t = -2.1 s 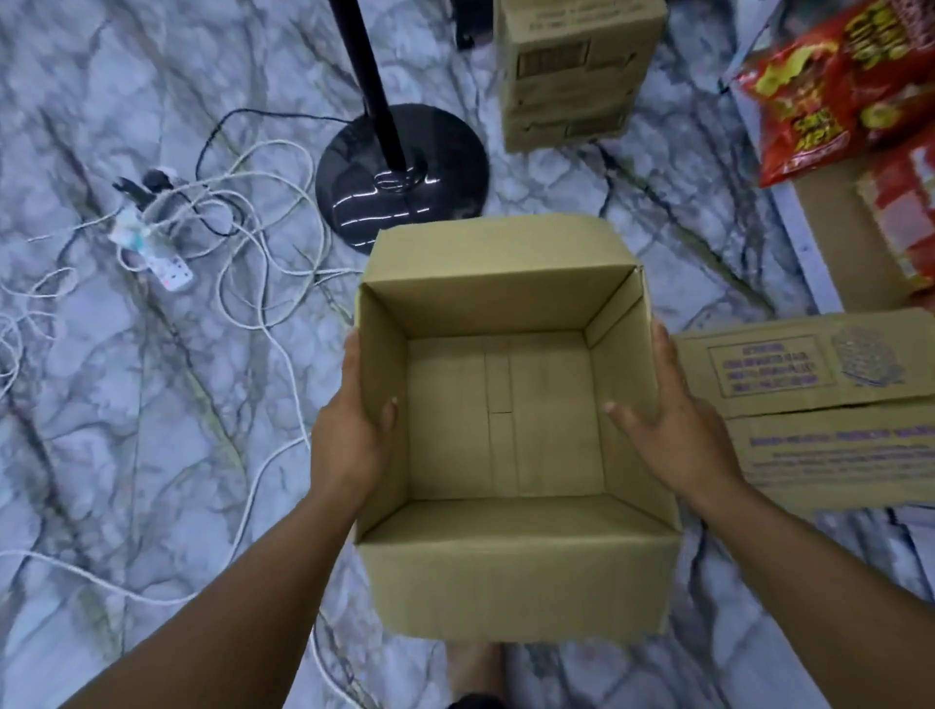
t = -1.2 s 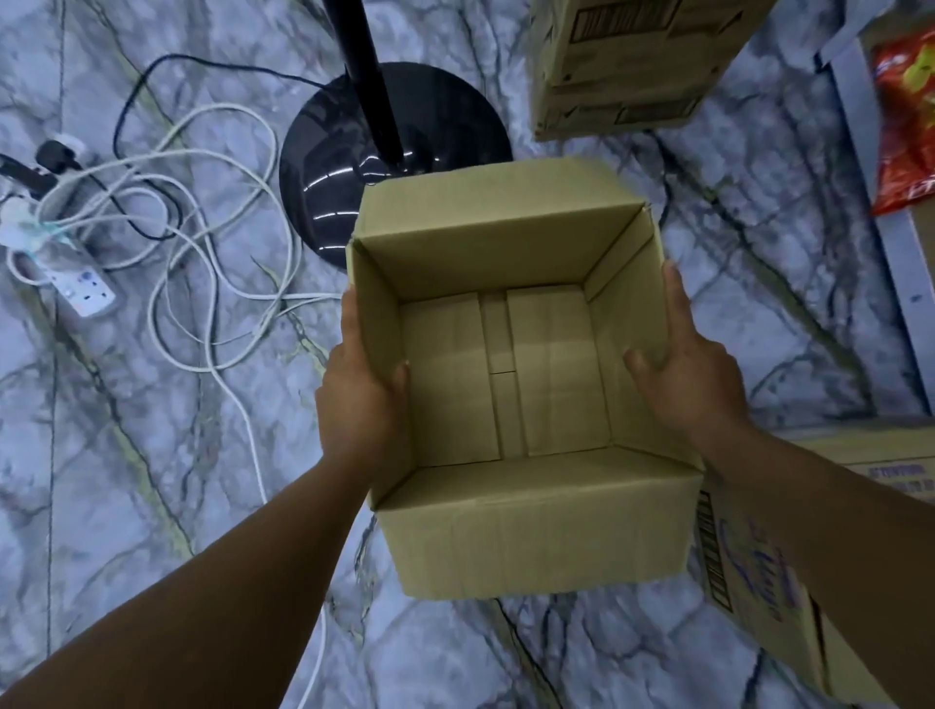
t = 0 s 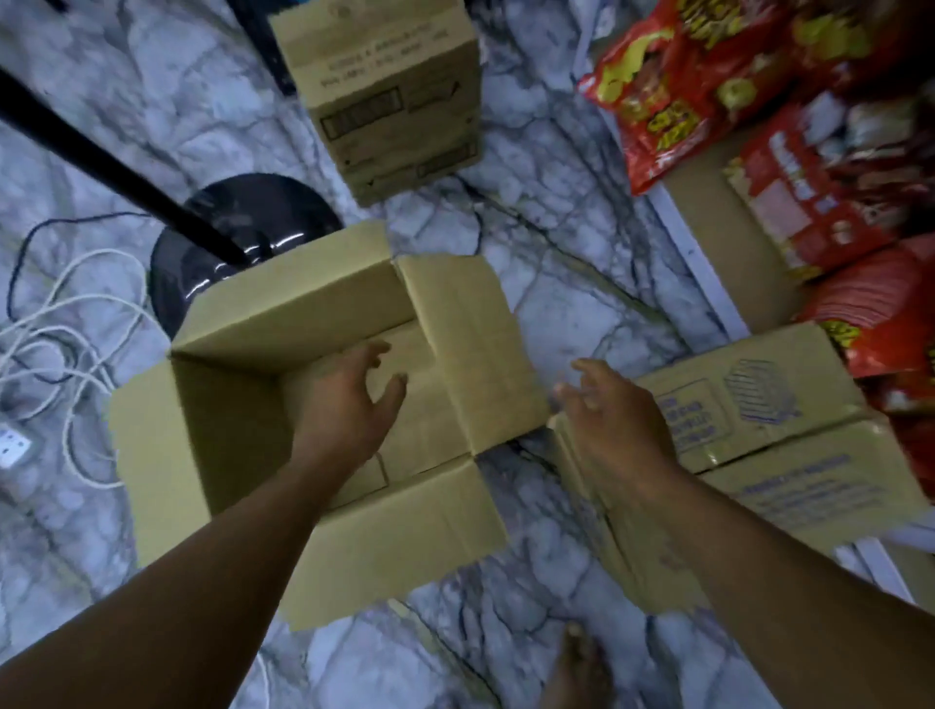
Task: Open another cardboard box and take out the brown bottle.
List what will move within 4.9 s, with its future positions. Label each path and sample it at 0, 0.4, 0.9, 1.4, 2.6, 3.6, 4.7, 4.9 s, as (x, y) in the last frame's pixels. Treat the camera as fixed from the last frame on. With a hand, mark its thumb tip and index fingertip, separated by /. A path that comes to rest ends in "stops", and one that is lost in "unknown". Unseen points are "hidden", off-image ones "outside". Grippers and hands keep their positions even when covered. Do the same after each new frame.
cardboard box of bottles with purple print: (738, 460) (661, 463) (612, 452) (611, 456) (628, 446) (641, 550) outside outside
left hand: (403, 378)/(383, 352) (741, 398)/(742, 358) (846, 432)/(896, 390) (837, 428)/(922, 363) (728, 344)/(812, 271) (884, 548)/outside outside outside
right hand: (558, 382)/(568, 362) (840, 497)/(837, 492) (887, 480)/outside (893, 462)/outside (862, 610)/outside outside outside outside

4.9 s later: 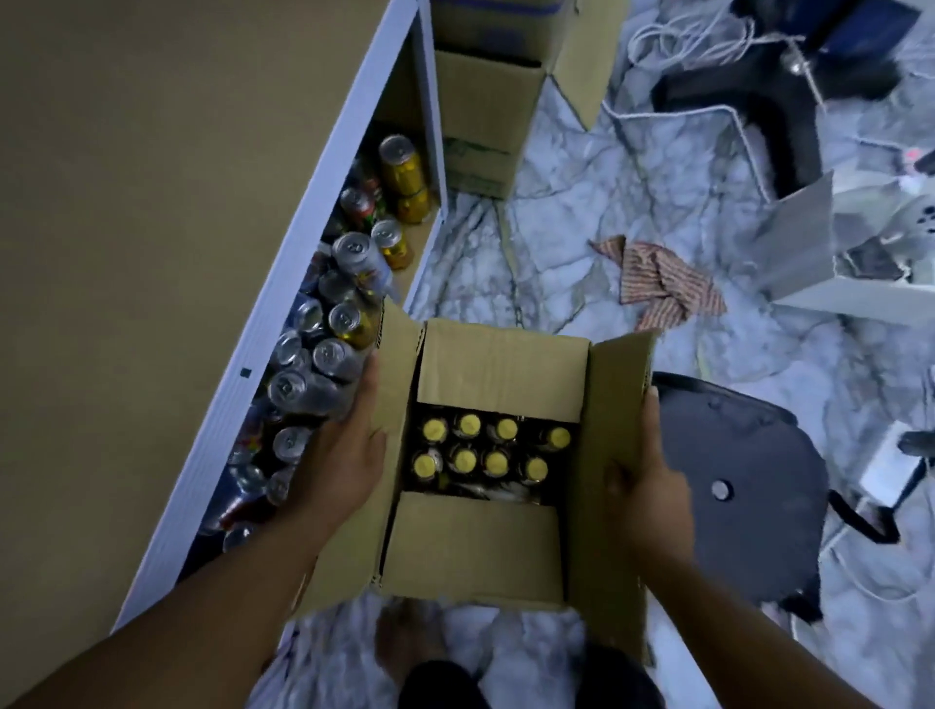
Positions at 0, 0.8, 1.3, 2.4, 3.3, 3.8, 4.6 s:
cardboard box of bottles with purple print: (489, 460) (505, 445) (508, 447) (499, 445) (451, 425) stops
left hand: (382, 432)/(365, 352) (420, 411)/(392, 340) (444, 429)/(405, 377) (434, 423)/(420, 378) (379, 401)/(372, 364) (372, 398)/(363, 362) (388, 398)/(365, 360)
right hand: (620, 468)/(662, 392) (612, 466)/(654, 400) (610, 469)/(653, 405) (599, 459)/(651, 399) (549, 429)/(602, 375) (552, 419)/(618, 379) (498, 417)/(542, 382)

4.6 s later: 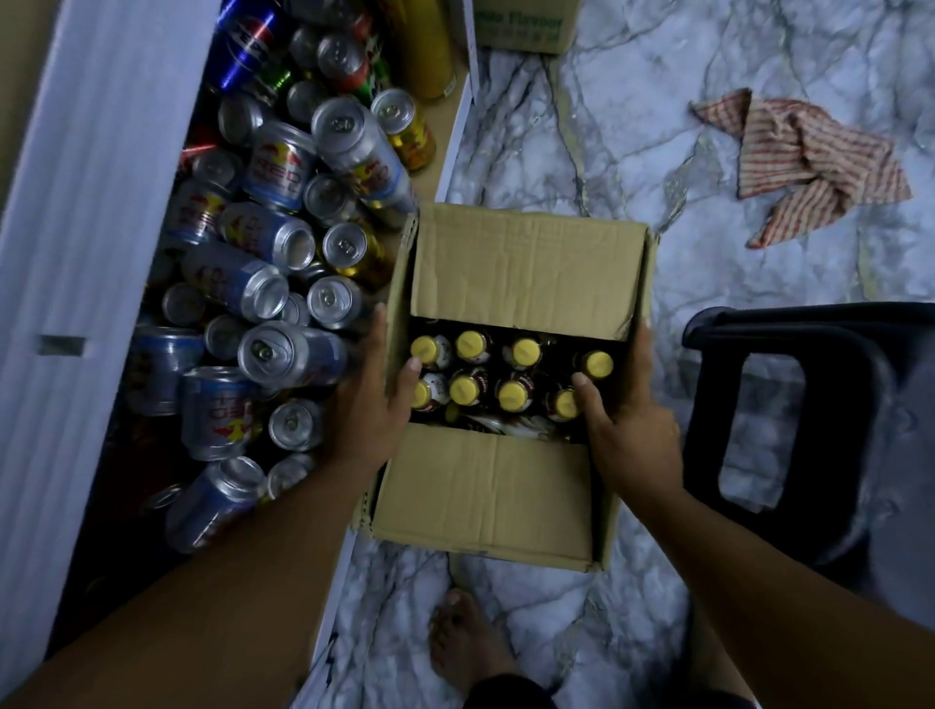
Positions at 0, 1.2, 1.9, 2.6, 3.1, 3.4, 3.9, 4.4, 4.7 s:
cardboard box of bottles with purple print: (505, 387) (503, 390) (520, 394) (519, 387) (520, 379) (528, 384) (525, 383) (517, 381) (521, 376)
left hand: (415, 358)/(377, 304) (394, 432)/(328, 398) (422, 451)/(353, 440) (429, 449)/(358, 442) (396, 421)/(281, 451) (434, 440)/(296, 456) (471, 424)/(381, 431) (457, 404)/(351, 407) (450, 392)/(344, 394)
right hand: (580, 376)/(648, 320) (602, 421)/(634, 345) (465, 314)/(426, 250) (436, 329)/(385, 264) (443, 352)/(367, 293) (468, 344)/(372, 288) (479, 293)/(398, 239) (477, 315)/(392, 254) (477, 288)/(394, 227)

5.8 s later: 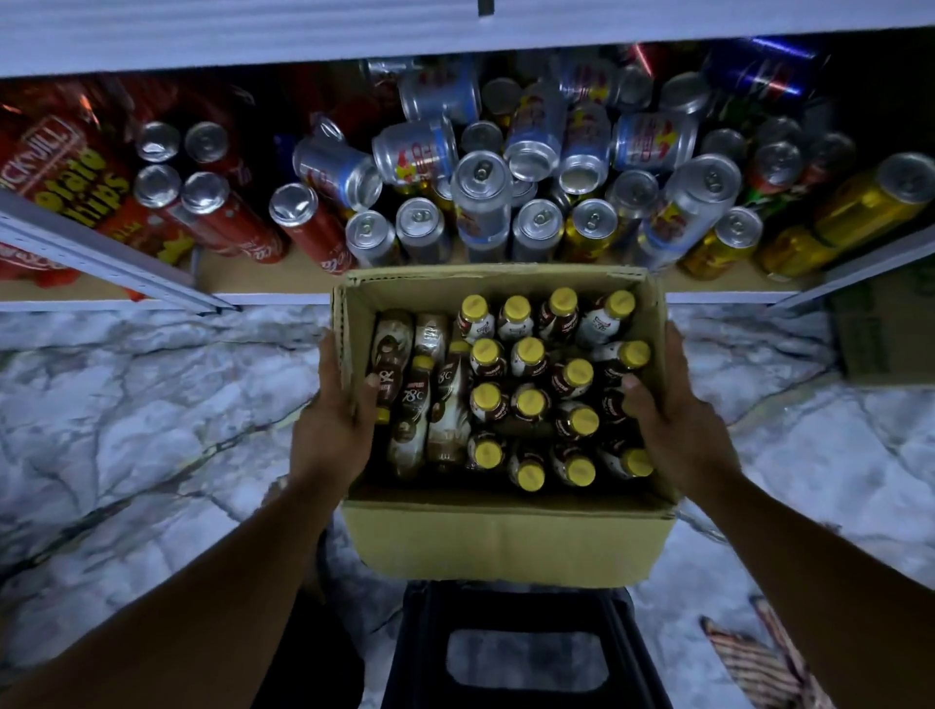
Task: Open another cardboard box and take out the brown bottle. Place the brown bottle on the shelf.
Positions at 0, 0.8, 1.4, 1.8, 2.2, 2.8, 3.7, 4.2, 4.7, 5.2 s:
cardboard box of bottles with purple print: (507, 409) (500, 399) (503, 363) stops
brown Kopiko bottle with yellow cap: (488, 361) (488, 361) (488, 361) (480, 348) (470, 315) hidden hidden hidden hidden outside
brown Kopiko bottle with yellow cap: (529, 360) (529, 360) (529, 360) (528, 347) (555, 301) hidden hidden hidden hidden outside
left hand: (374, 379)/(319, 331) (430, 334)/(401, 296) (498, 355)/(495, 301) (494, 357)/(491, 313) (484, 302)/(461, 257) unknown
right hand: (626, 378)/(670, 324) (599, 325)/(639, 281) (516, 358)/(526, 299) (526, 353)/(539, 306) (552, 286)/(570, 233) unknown

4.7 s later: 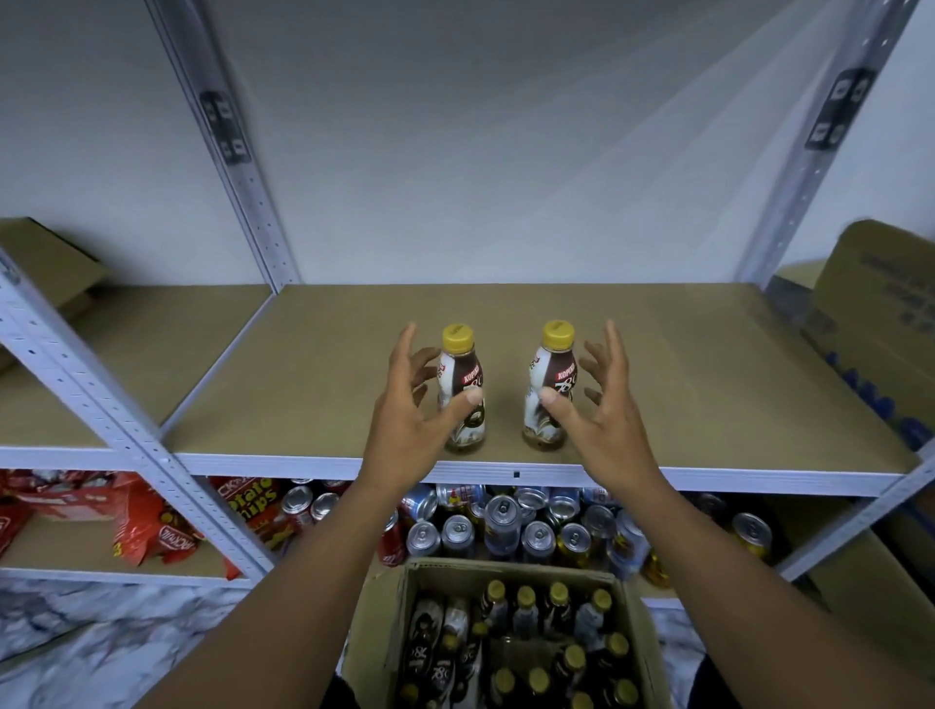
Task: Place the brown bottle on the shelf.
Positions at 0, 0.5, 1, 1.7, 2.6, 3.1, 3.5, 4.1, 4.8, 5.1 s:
brown Kopiko bottle with yellow cap: (462, 389) (461, 385) (461, 382) (469, 377) (482, 370) (482, 370) (482, 372) (446, 361) (331, 279) (319, 263)
brown Kopiko bottle with yellow cap: (551, 386) (550, 382) (550, 381) (544, 377) (533, 369) (536, 370) (532, 373) (492, 358) (365, 276) (350, 260)
left hand: (478, 391)/(417, 323) (486, 433)/(415, 359) (480, 426)/(416, 357) (484, 423)/(424, 354) (492, 417)/(439, 351) (493, 416)/(438, 347) (489, 382)/(443, 297) (456, 374)/(440, 300) (337, 284)/(315, 226) (324, 266)/(301, 213)
right hand: (539, 391)/(606, 319) (529, 432)/(585, 360) (527, 421)/(573, 362) (524, 423)/(569, 368) (513, 415)/(556, 364) (516, 422)/(547, 366) (521, 392)/(574, 309) (482, 373)/(504, 295) (360, 283)/(369, 223) (345, 265)/(355, 209)

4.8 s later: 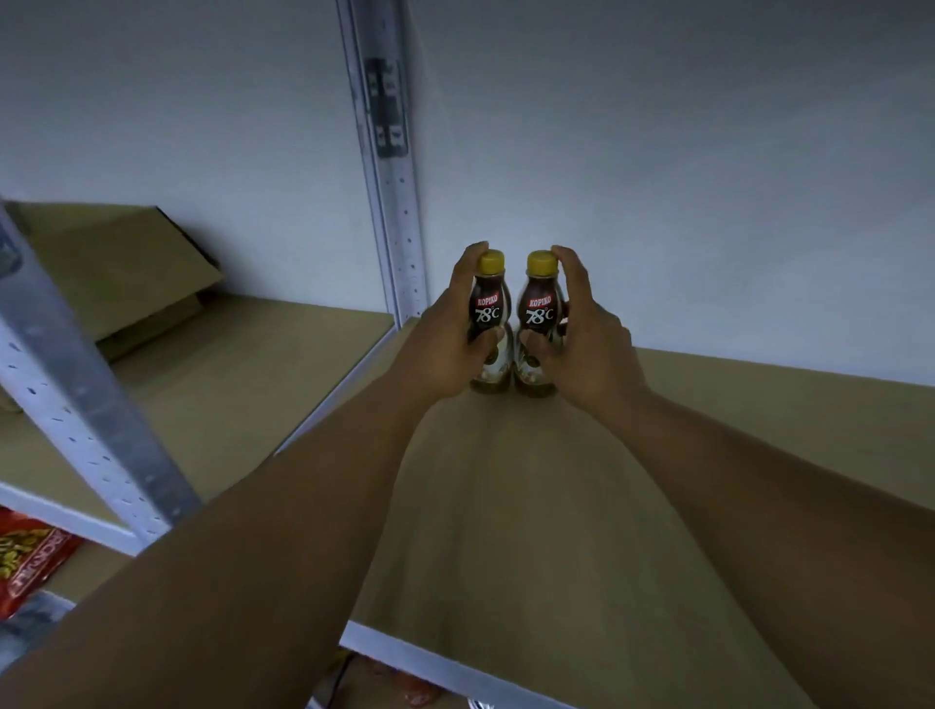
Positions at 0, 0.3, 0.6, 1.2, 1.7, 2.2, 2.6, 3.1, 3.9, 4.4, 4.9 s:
brown Kopiko bottle with yellow cap: (489, 322) (469, 295) stops
brown Kopiko bottle with yellow cap: (539, 323) (513, 297) (510, 291) (511, 290) (511, 287) (510, 287) (510, 287) (510, 288) (511, 287) (509, 295) (509, 295)
left hand: (494, 330)/(482, 243) (474, 301)/(459, 225) (475, 295)/(452, 221) (477, 299)/(429, 237) (478, 315)/(429, 249) (476, 315)/(428, 250) (476, 313)/(428, 249) (478, 320)/(429, 250) (477, 322)/(429, 253) (480, 364)/(422, 301) (567, 597)/(529, 550)
right hand: (526, 332)/(561, 246) (501, 303)/(534, 226) (498, 300)/(534, 226) (495, 304)/(549, 249) (498, 319)/(544, 256) (498, 318)/(546, 256) (494, 321)/(545, 256) (493, 327)/(544, 258) (493, 329)/(544, 259) (515, 365)/(561, 304) (652, 614)/(664, 547)

